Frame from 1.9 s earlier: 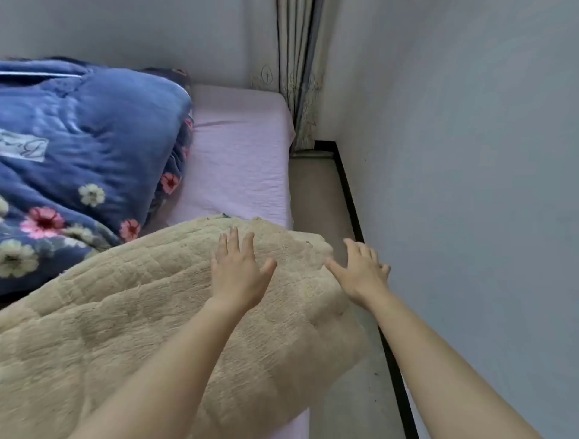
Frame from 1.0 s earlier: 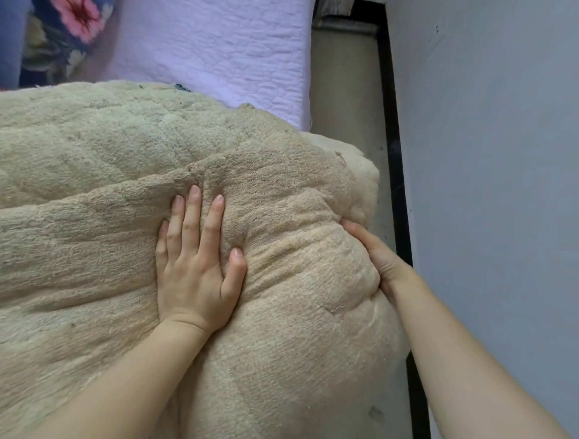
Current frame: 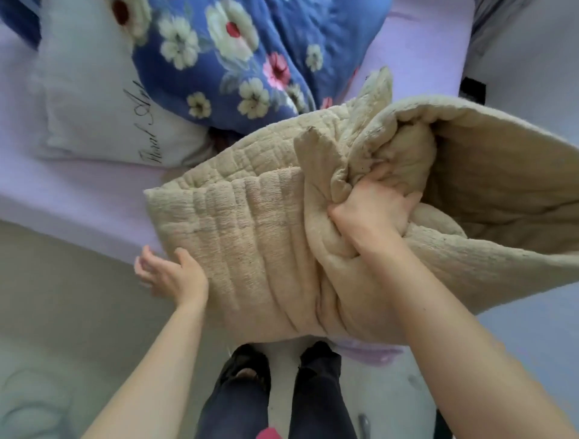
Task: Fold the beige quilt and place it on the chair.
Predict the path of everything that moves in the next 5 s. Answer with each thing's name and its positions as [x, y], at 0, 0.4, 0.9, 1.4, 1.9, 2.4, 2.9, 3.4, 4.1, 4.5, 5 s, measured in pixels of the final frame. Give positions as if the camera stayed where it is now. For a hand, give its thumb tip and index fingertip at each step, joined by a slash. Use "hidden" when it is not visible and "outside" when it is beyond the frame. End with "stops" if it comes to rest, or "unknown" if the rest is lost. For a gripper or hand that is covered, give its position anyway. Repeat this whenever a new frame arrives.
beige quilt: [335, 226] [318, 226] [360, 233] [384, 327] outside outside hidden hidden outside outside outside
left hand: [179, 252]/[152, 249] [177, 236]/[197, 243] [251, 252]/[220, 249] [185, 267]/[99, 259] unknown
right hand: [336, 203]/[391, 165] [344, 199]/[404, 167] [385, 207]/[439, 201] [433, 189]/[458, 171] outside unknown

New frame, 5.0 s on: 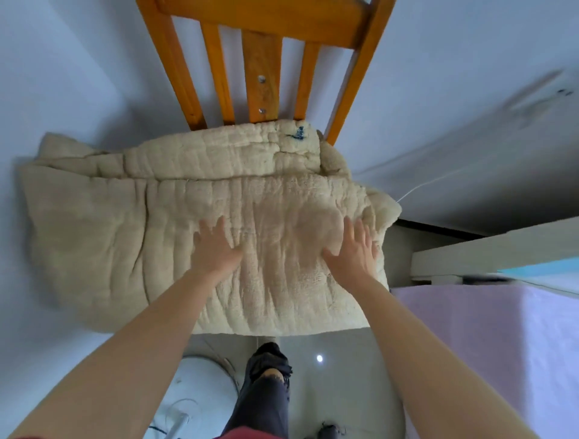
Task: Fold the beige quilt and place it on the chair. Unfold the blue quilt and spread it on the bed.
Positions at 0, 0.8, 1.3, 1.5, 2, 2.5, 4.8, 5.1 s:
left hand: [239, 243]/[218, 214] outside outside outside outside outside outside outside
right hand: [326, 246]/[349, 212] outside outside outside outside outside outside outside

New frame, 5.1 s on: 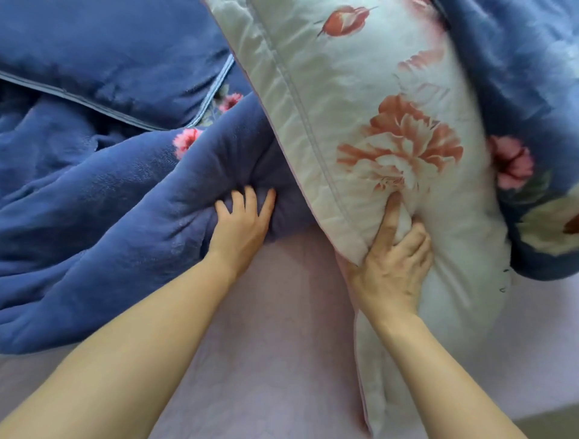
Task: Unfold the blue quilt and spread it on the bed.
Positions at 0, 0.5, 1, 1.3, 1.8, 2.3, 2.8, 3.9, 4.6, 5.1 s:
blue floral quilt: [190, 163] [178, 37] [184, 160] [142, 174] [219, 253] [185, 318] [72, 373] outside outside outside
white and pink floral pillow: [389, 172] [459, 130] [344, 82] [320, 120] [280, 97] [273, 138] stops
left hand: [247, 227]/[257, 208] [137, 228]/[152, 232] [2, 346]/[26, 326] [184, 360]/[198, 302] [252, 370]/[227, 308] [140, 381]/[155, 366] outside outside outside outside
right hand: [346, 248]/[403, 200] outside outside [381, 160]/[445, 164] [290, 102]/[287, 123] [357, 291]/[326, 227] [297, 437]/[321, 411] outside outside outside

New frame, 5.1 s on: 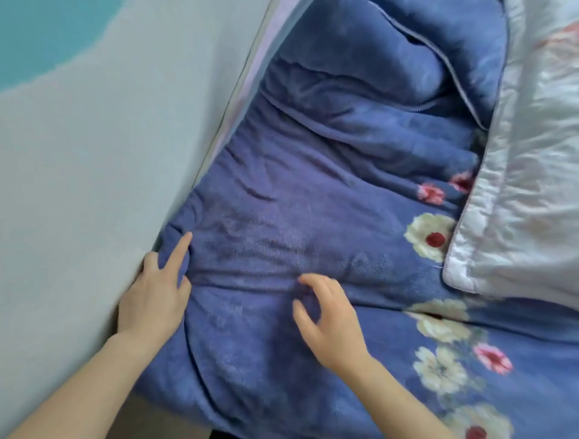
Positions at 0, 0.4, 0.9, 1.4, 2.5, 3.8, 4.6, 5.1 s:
blue floral quilt: [362, 235] [382, 290] [391, 325] [357, 211] [334, 109] [360, 220] [354, 292] [334, 245]
left hand: [186, 274]/[183, 229] [178, 383]/[143, 344] [163, 396]/[148, 379] [237, 191]/[226, 157] [235, 193]/[239, 164] [192, 236]/[200, 196] [168, 367]/[158, 356] [165, 380]/[123, 379]
right hand: [297, 304]/[297, 283] outside/[392, 409] [376, 406]/[382, 423] [313, 188]/[316, 178] outside [287, 304]/[299, 272] [362, 427]/[361, 409] [361, 433]/[361, 423]

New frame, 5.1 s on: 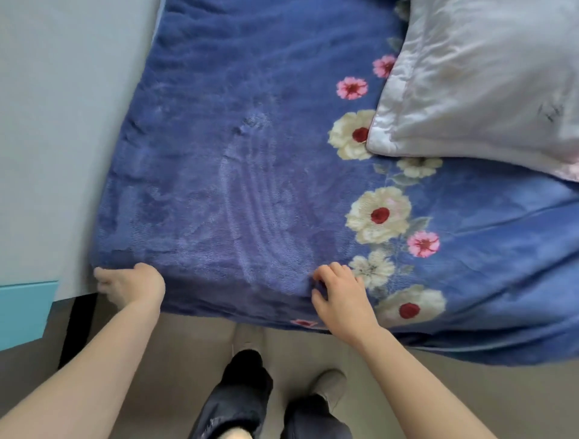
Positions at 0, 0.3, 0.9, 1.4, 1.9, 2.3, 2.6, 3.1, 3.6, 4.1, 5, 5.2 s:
blue floral quilt: [317, 190] [317, 190] [317, 190] outside outside outside outside [577, 210] outside outside outside outside
left hand: [135, 269]/[100, 273] [356, 285]/[339, 251] outside outside outside outside outside outside outside outside outside outside
right hand: [316, 292]/[316, 284] [463, 308]/[465, 291] outside outside outside outside outside outside outside outside outside outside

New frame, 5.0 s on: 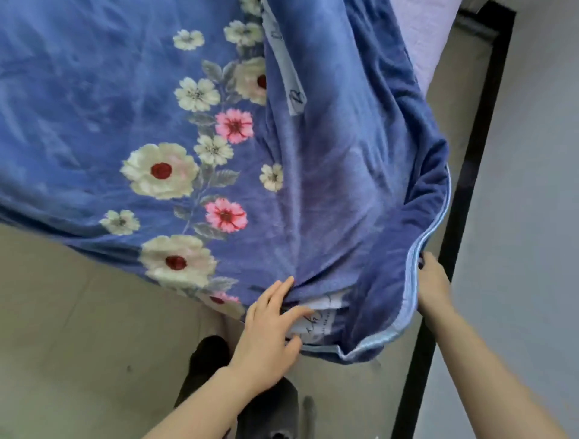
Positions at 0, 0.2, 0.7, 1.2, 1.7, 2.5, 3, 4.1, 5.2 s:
blue floral quilt: [235, 145] [240, 154] [286, 198] [266, 208] [266, 204] [243, 138] [258, 112] [333, 109] outside
left hand: [296, 333]/[312, 310] [241, 328]/[226, 327] [303, 329]/[297, 329] [289, 374]/[280, 380] [268, 356]/[275, 354] [306, 206]/[294, 164] [320, 190]/[311, 167] [399, 191]/[381, 136] outside
right hand: [399, 255]/[402, 254] [366, 251]/[395, 250] [464, 361]/[472, 358] [422, 373]/[444, 362] [389, 329]/[382, 343] [387, 201]/[387, 198] [374, 111]/[410, 93] [453, 168]/[460, 165] outside

